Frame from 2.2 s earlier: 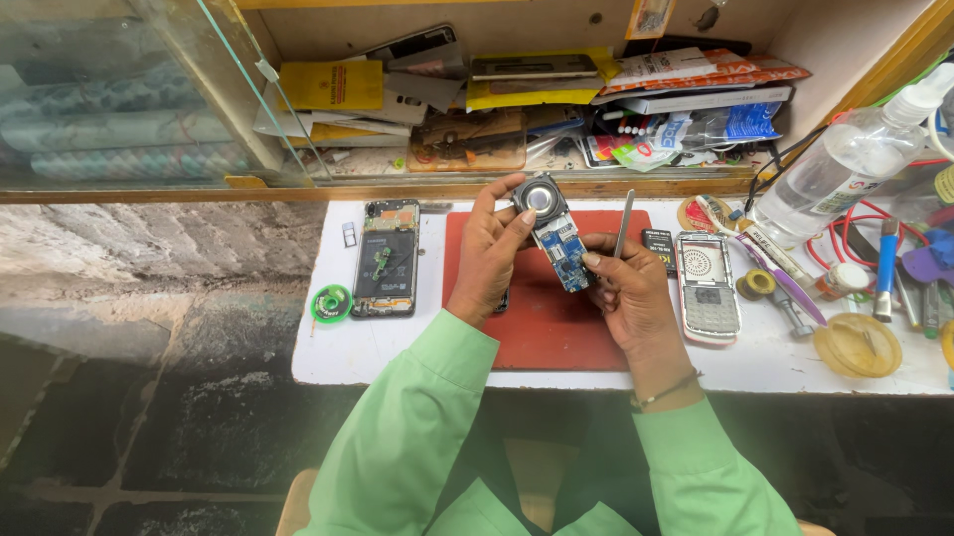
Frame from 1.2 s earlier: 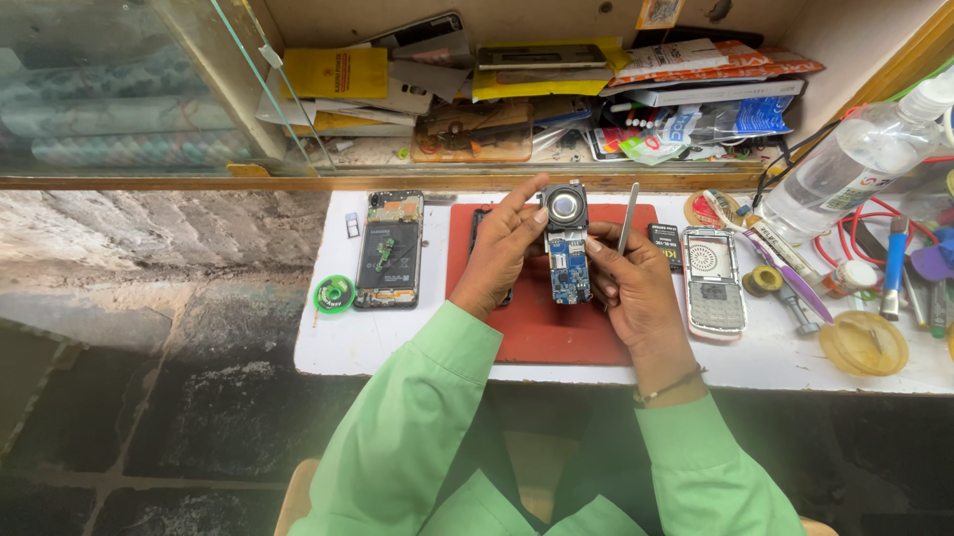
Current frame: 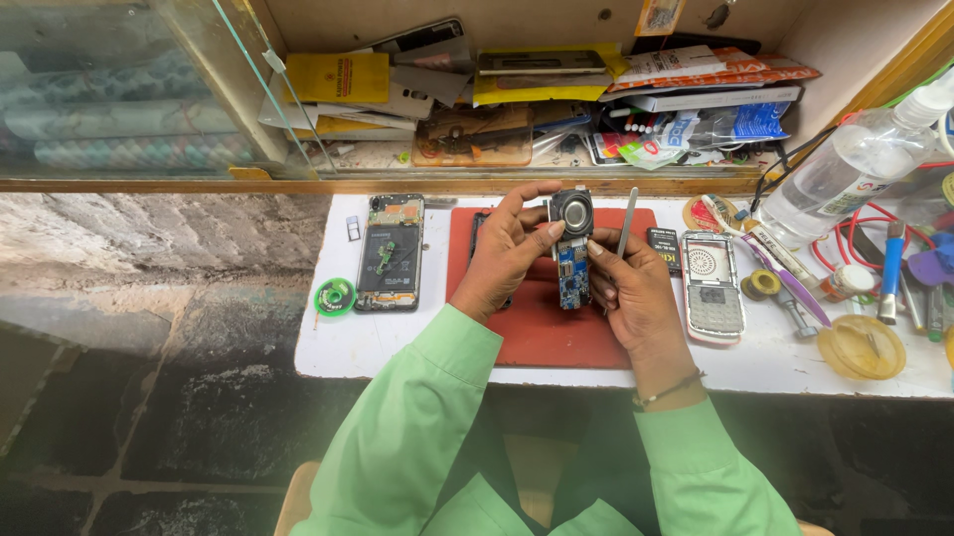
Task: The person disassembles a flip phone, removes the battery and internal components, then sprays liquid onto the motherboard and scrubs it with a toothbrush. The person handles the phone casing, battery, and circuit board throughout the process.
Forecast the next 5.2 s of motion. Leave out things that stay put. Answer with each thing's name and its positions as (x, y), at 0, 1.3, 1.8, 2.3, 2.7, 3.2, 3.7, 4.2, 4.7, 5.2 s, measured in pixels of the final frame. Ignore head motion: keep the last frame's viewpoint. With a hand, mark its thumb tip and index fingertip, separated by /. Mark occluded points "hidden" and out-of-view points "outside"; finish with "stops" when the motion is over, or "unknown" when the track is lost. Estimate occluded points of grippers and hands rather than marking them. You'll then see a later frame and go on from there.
blue phone circuit board with speaker and screen: (572, 249) (577, 240) (611, 232) (640, 243) (623, 248) (584, 270) (564, 251) (582, 242) stops
metal tweezers: (623, 238) (625, 237) (644, 228) hidden hidden hidden (602, 252) (619, 249) stops
left hand: (558, 226)/(557, 186) (530, 200)/(549, 178) (529, 219)/(544, 190) (586, 279)/(597, 257) (590, 268)/(586, 223) (578, 248)/(563, 193) (554, 224)/(536, 190) (535, 254)/(490, 216) (493, 287)/(459, 256) (499, 295)/(451, 278)
right hand: (596, 248)/(593, 240) (595, 252)/(594, 227) (615, 245)/(616, 226) (648, 239)/(626, 219) (633, 241)/(604, 226) (592, 263)/(569, 264) (596, 252)/(580, 251) (596, 251)/(590, 239) stops

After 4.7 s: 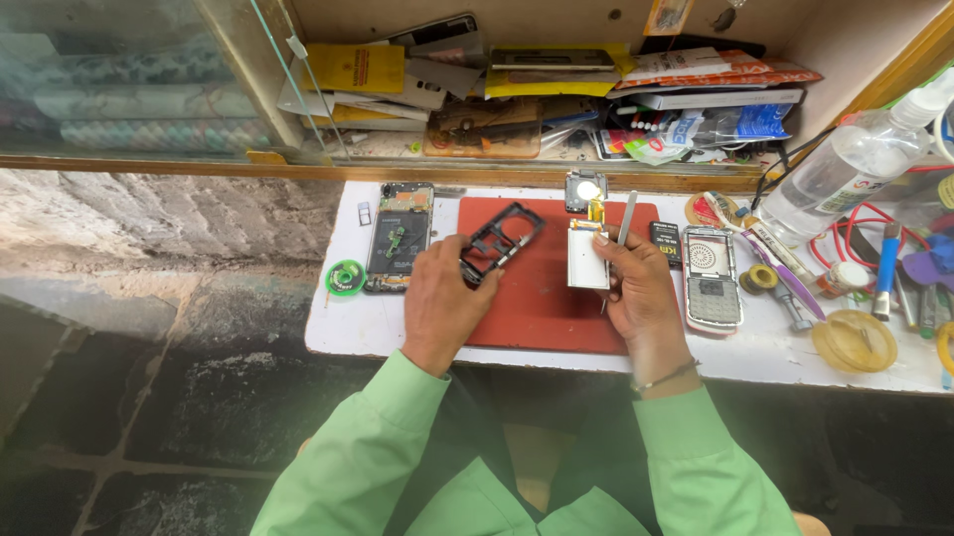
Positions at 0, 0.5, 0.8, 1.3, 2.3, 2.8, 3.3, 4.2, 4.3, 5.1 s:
metal tweezers: (622, 243) (621, 243) (616, 242) (610, 243) (675, 253) (673, 251) (673, 253) (628, 282) (630, 281) (594, 320)
black plastic phone frame: (499, 244) (481, 251) (475, 243) stops
left hand: (497, 273)/(465, 243) (503, 281)/(458, 263) (536, 248)/(503, 213) (568, 198)/(563, 183) (554, 196)/(565, 199) (546, 196)/(563, 196) (556, 200)/(564, 196) (561, 203)/(565, 192) (565, 205)/(569, 194) (549, 193)/(573, 189)
right hand: (601, 239)/(596, 232) (598, 241)/(596, 233) (589, 245)/(588, 233) (582, 252)/(583, 237) (663, 261)/(643, 255) (654, 262)/(643, 255) (654, 263)/(642, 255) (603, 292)/(612, 270) (607, 286)/(613, 273) (589, 300)/(604, 279)

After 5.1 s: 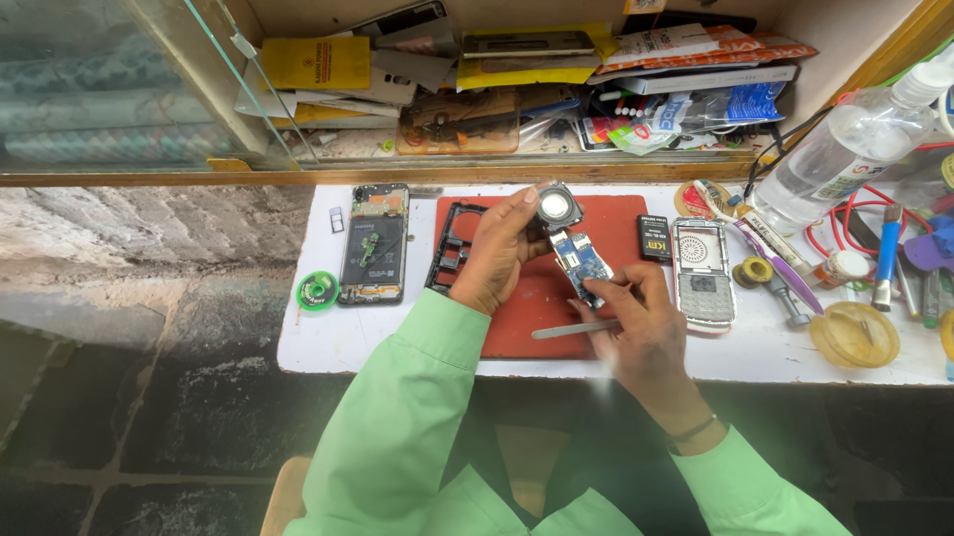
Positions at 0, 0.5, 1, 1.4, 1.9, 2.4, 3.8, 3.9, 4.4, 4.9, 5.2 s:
blue phone circuit board with speaker and screen: (572, 246) (567, 249) (572, 248) (573, 243) (595, 242) (601, 241) (566, 236) (568, 236) (565, 234) (557, 227) (556, 224)
metal tweezers: (581, 328) (573, 338) (579, 327) (594, 327) (675, 285) (686, 282) (630, 307) (635, 302) (650, 293) (667, 242) (688, 252)
left hand: (529, 192)/(556, 186) (535, 193)/(559, 192) (528, 212)/(555, 187) (534, 205)/(549, 189) (540, 205)/(543, 194) (549, 210)/(538, 193) (557, 221)/(553, 192) (556, 223)/(553, 192) (550, 222)/(547, 193) (542, 214)/(525, 185) (540, 213)/(520, 184)
right hand: (576, 306)/(591, 284) (564, 320)/(577, 292) (569, 313)/(584, 285) (588, 298)/(595, 275) (640, 273)/(639, 258) (646, 269)/(644, 257) (613, 282)/(625, 267) (620, 280)/(631, 266) (636, 275)/(640, 263) (659, 268)/(664, 246) (695, 265)/(704, 248)

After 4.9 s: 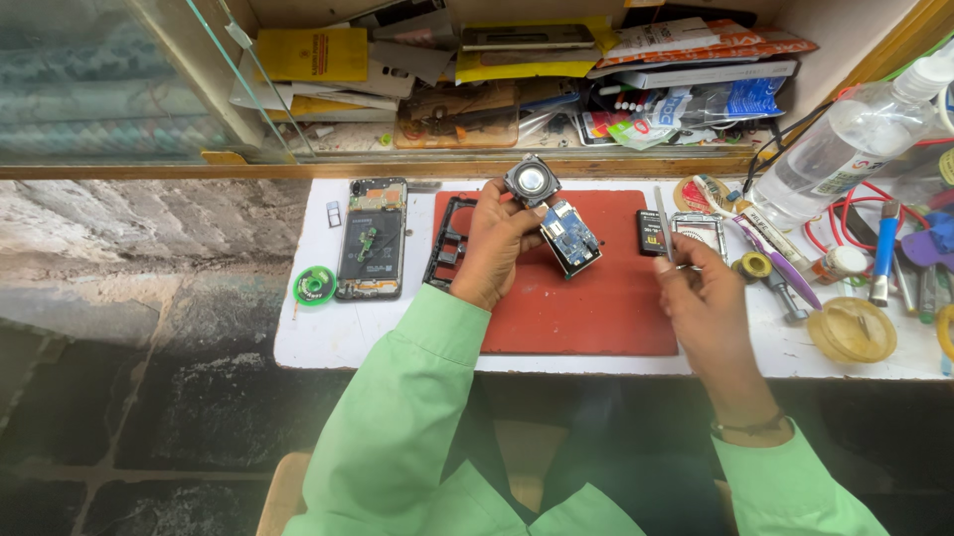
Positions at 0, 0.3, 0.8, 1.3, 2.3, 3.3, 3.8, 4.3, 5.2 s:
blue phone circuit board with speaker and screen: (556, 220) (555, 217) (560, 212) (595, 250) (559, 272) stops
metal tweezers: (666, 235) (689, 245) (677, 249) stops
clear plastic spray bottle: (832, 152) (832, 152) (832, 152) (832, 152) (832, 152) (832, 152) (832, 152) (766, 246) (658, 400)
left hand: (541, 208)/(523, 178) (538, 207)/(518, 177) (547, 209)/(525, 177) (562, 246)/(552, 236) (537, 298)/(530, 252) (539, 306)/(520, 303) (530, 301)/(521, 269) (529, 301)/(519, 268) (703, 469)/(662, 392)
right hand: (658, 262)/(662, 240) (694, 259)/(702, 242) (626, 273)/(632, 258) (657, 261)/(648, 252) (697, 273)/(670, 255) outside (895, 81)/outside unknown

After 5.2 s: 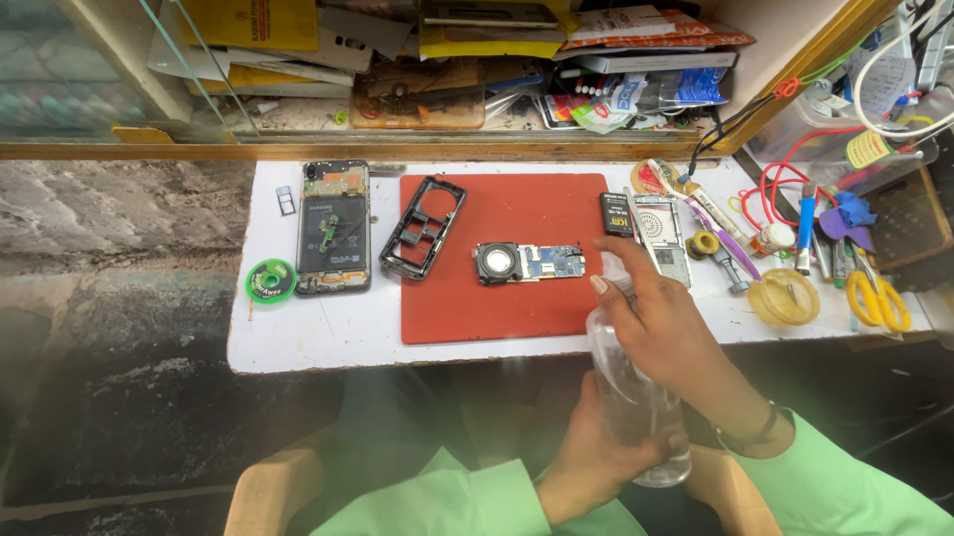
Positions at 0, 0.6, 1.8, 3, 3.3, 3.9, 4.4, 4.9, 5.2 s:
clear plastic spray bottle: (635, 380) (633, 371) (711, 324) (784, 119) (790, 123) (772, 119) stops
purple and white toothbrush: (705, 222) (705, 222) (705, 222) (705, 222) (705, 222) (699, 220) (629, 296) (560, 309) (544, 315)
left hand: (677, 441)/(631, 371) (674, 411)/(636, 351) (702, 435)/(659, 339) (507, 282)/(508, 247) (505, 282)/(507, 250) (506, 283)/(505, 253) stops
right hand: (600, 285)/(600, 245) (572, 271)/(576, 245) (760, 234)/(764, 197) (845, 62)/(894, 22) (851, 77)/(912, 38) (718, 246)/(721, 224) (658, 353)/(662, 315) (569, 369)/(569, 317) (570, 369)/(567, 319)

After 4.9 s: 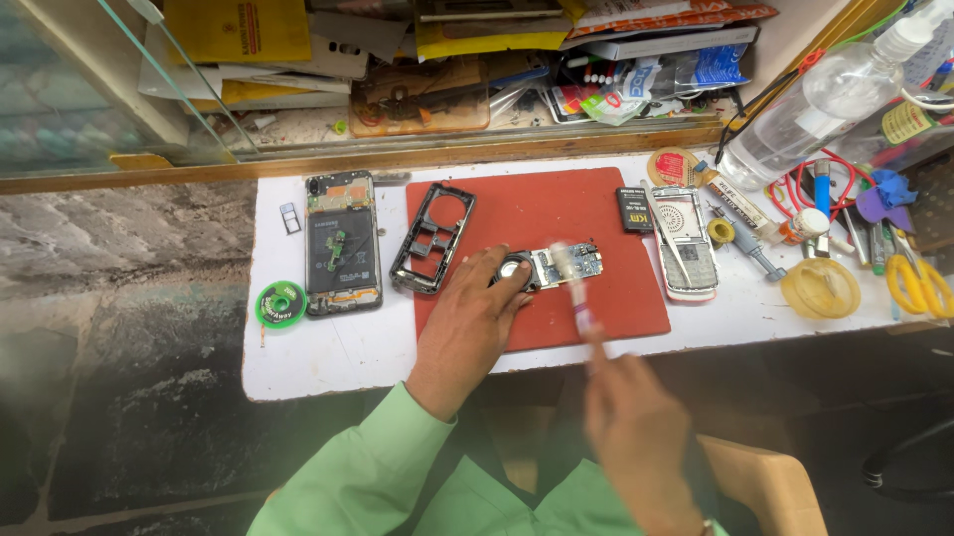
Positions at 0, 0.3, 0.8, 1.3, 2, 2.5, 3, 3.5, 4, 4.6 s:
purple and white toothbrush: (583, 316) (566, 323) (580, 334) (580, 340) (588, 316) (598, 319) (608, 318) (631, 313) (621, 295) (621, 317)
right hand: (596, 378)/(593, 325) (597, 378)/(591, 326) (598, 397)/(594, 344) (589, 403)/(588, 348) (605, 370)/(602, 321) (617, 374)/(613, 323) (632, 374)/(626, 326) (648, 357)/(637, 314) (651, 353)/(637, 312) (634, 385)/(630, 335)

